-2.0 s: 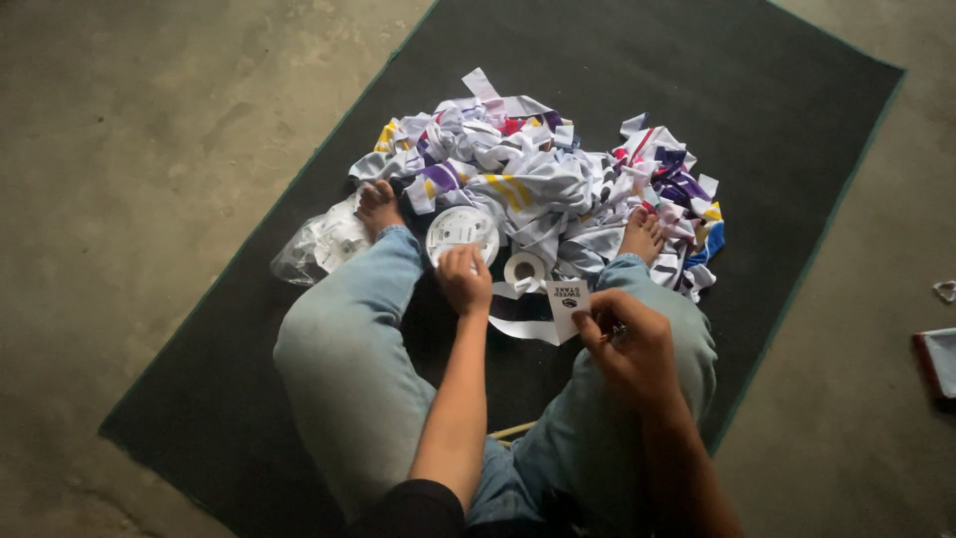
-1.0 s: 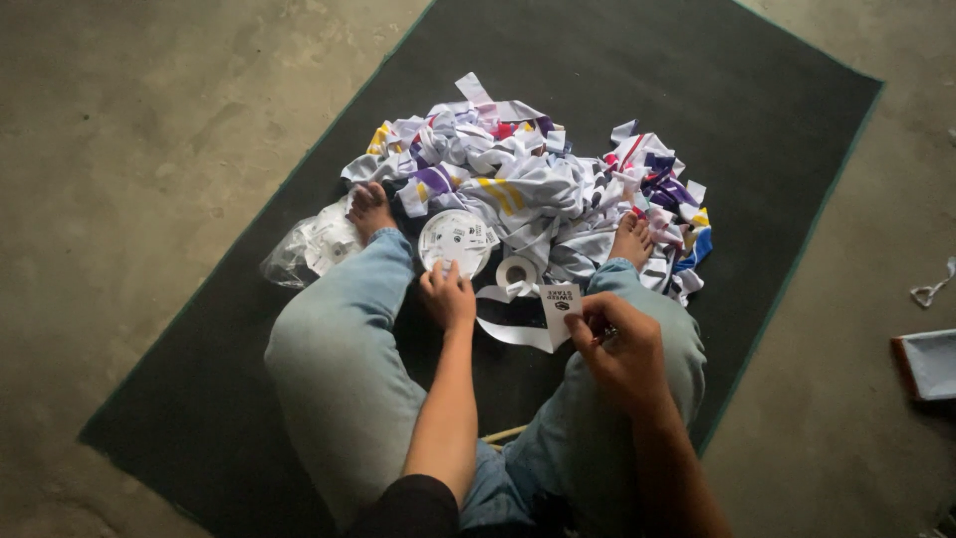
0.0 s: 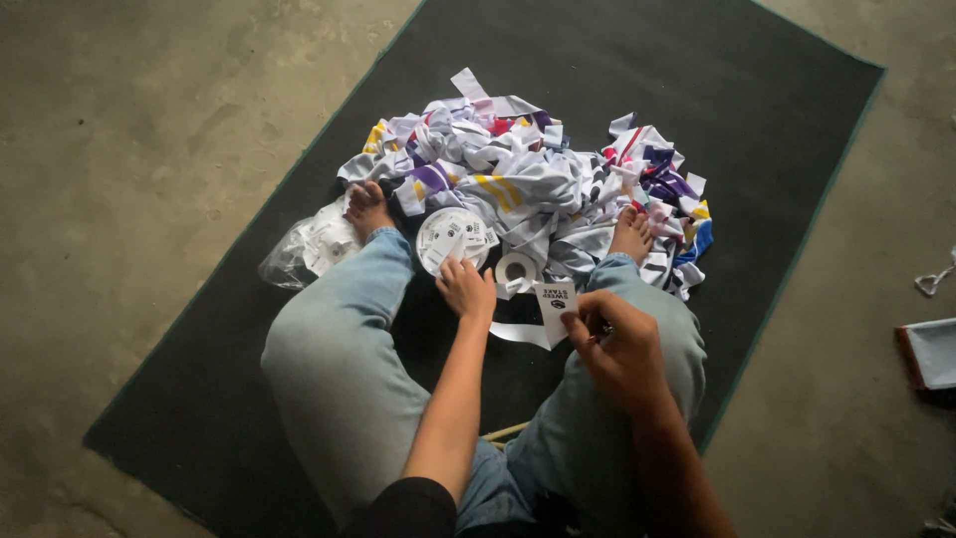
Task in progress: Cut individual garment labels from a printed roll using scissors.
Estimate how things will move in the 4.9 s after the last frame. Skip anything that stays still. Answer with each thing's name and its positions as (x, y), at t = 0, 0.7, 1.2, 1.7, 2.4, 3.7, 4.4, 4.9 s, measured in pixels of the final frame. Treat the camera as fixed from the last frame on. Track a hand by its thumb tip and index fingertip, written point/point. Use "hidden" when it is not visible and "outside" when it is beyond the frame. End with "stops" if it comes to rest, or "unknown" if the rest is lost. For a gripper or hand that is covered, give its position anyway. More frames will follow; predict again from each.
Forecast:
white printed label ribbon: (553, 311) (552, 312) (552, 308) (548, 307) (549, 312) (603, 333) (593, 380) (591, 356)
bunch of cut white labels: (465, 244) (466, 249) (474, 242) (473, 236) (469, 240) (490, 232) (477, 246) (467, 234)
left hand: (489, 271)/(466, 260) (442, 253)/(442, 253) (448, 247)/(435, 231) (474, 264)/(465, 246) (448, 249)/(440, 235) (491, 221)/(483, 249) (496, 278)/(498, 260) (510, 273)/(513, 257)
right hand: (569, 319)/(565, 316) (568, 316)/(565, 317) (566, 315)/(563, 315) (564, 314)/(560, 312) (565, 316)/(563, 316) (655, 379)/(653, 371) (638, 219)/(639, 205) (651, 286)/(650, 276)

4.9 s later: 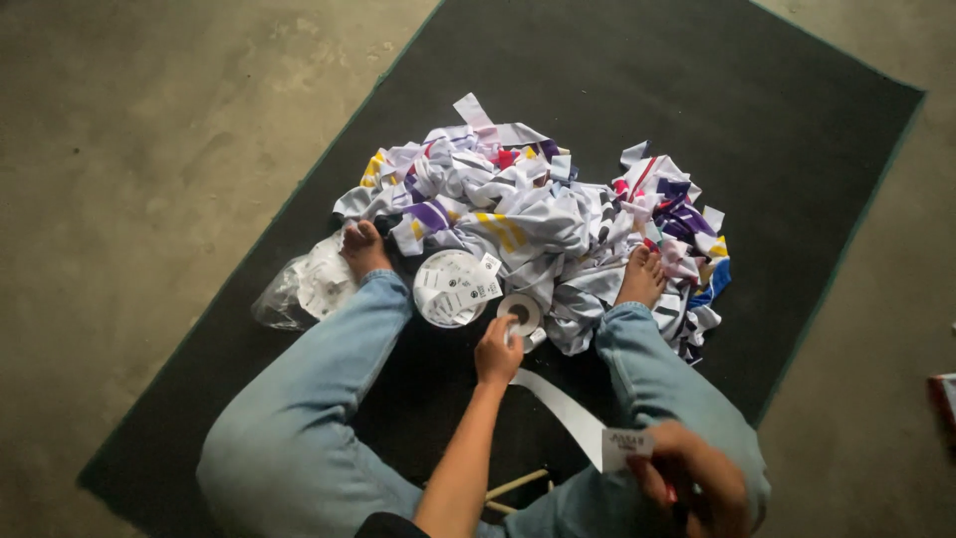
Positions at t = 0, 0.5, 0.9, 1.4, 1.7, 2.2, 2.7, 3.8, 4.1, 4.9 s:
white printed label ribbon: (595, 433) (581, 455) (566, 461) (546, 459) (545, 459) (542, 458) (547, 470) (528, 459) (526, 457) (517, 453)
small black snip scissors: hidden (646, 489) (624, 491) (595, 482) (597, 485) (595, 488) (593, 493) (577, 487) (573, 488) (562, 494)
bunch of cut white labels: (465, 290) (466, 291) (471, 292) (466, 290) (469, 291) (465, 293) (460, 289) (462, 277) (458, 277) (458, 270)
left hand: (510, 332)/(513, 315) (441, 302)/(425, 283) (464, 312)/(448, 289) (502, 335)/(490, 304) (491, 332)/(484, 316) (510, 331)/(488, 299) (484, 300)/(457, 273) (483, 331)/(473, 301) (470, 321)/(467, 301) (467, 294)/(467, 294)
right hand: (663, 358)/(661, 347) (608, 469)/(608, 461) (586, 472)/(586, 462) (568, 467)/(565, 462) (569, 463)/(566, 459) (566, 461)/(564, 461) (568, 468)/(568, 466) (551, 467)/(550, 464) (552, 464)/(549, 463) (543, 465)/(539, 463)

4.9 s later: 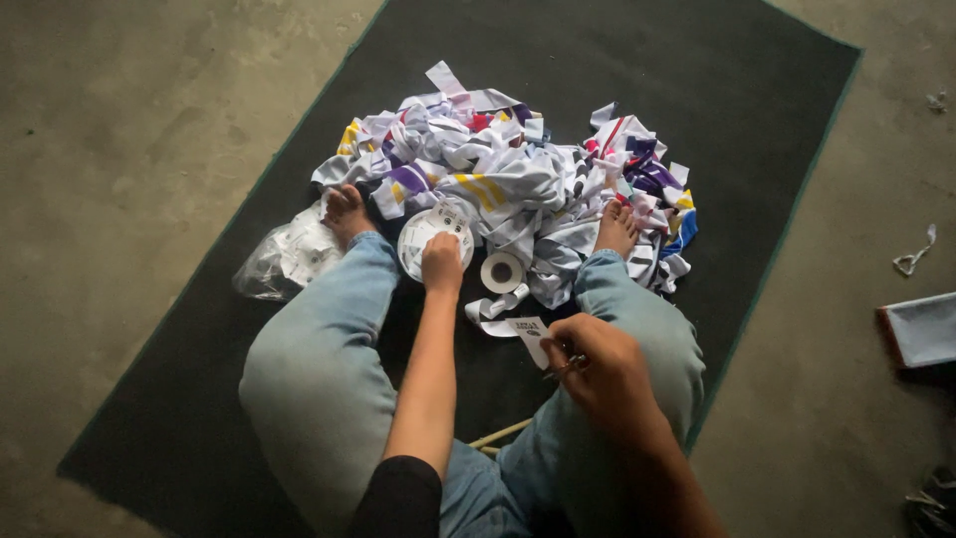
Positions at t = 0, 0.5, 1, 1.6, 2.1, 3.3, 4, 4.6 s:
left hand: (456, 243)/(457, 243) (447, 237)/(445, 239) (450, 236)/(447, 235) (433, 256)/(416, 235) (470, 269)/(467, 260) (467, 250)/(449, 220) (456, 261)/(447, 241) (462, 256)/(443, 228)
right hand: (548, 341)/(545, 337) (549, 345)/(546, 341) (557, 347)/(554, 346) (556, 348)/(554, 344) (557, 352)/(551, 350) (548, 362)/(548, 355) (556, 361)/(557, 353) (548, 362)/(548, 354)

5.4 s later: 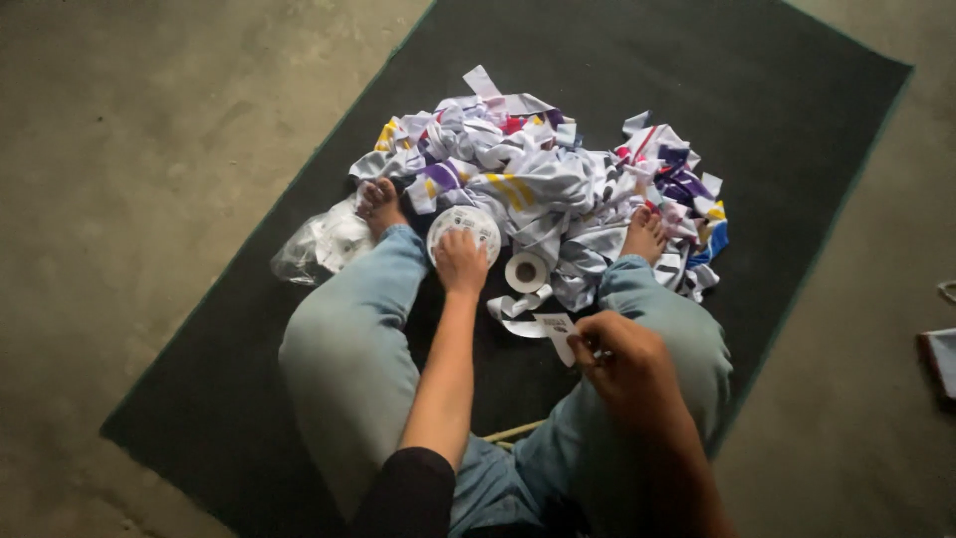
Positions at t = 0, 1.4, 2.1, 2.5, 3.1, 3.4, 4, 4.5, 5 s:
white printed label ribbon: (551, 330) (567, 228) (557, 216) (564, 223) (615, 242) (587, 256) (570, 260) (581, 261) (530, 324)
small black snip scissors: (596, 351) (597, 210) (604, 234) (610, 230) (700, 205) (660, 229) (643, 229) (679, 221) (593, 259)
bunch of cut white labels: (465, 233) (462, 235) (460, 236) (462, 231) (452, 402) stops
left hand: (488, 248)/(470, 241) (488, 280)/(475, 267) (473, 257)/(474, 227) (477, 258)/(480, 225) (544, 173)/(550, 169) (601, 264)/(580, 198) (574, 293)/(570, 252) (565, 321)/(585, 288) (550, 302)/(559, 243)
right hand: (573, 347)/(572, 341) (569, 218)/(578, 212) (562, 215)/(565, 214) (564, 223)/(570, 222) (636, 210)/(648, 206) (604, 237)/(614, 225) (586, 239)/(594, 236) (620, 227)/(624, 218) (573, 261)/(592, 272)

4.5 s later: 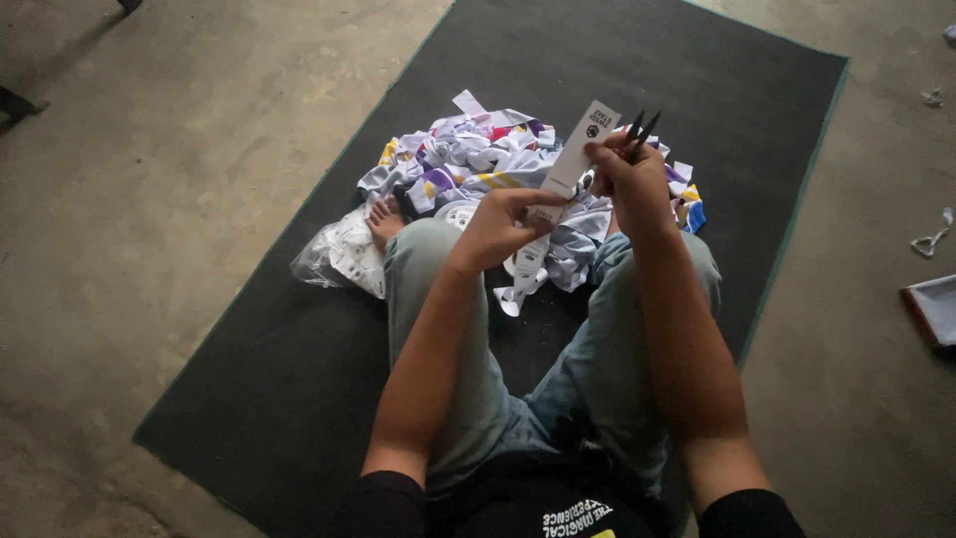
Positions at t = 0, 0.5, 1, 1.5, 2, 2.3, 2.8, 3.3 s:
white printed label ribbon: (562, 179) (524, 233) (528, 231) (537, 235) stops
small black snip scissors: (636, 138) (576, 196) (573, 205) (568, 208) stops
left hand: (553, 228)/(566, 198) (540, 214)/(540, 156) (540, 230)/(542, 164) (550, 234)/(557, 167) stops
right hand: (590, 149)/(593, 144) (559, 198)/(577, 210) (568, 212)/(580, 216) (561, 207)/(570, 216) stops

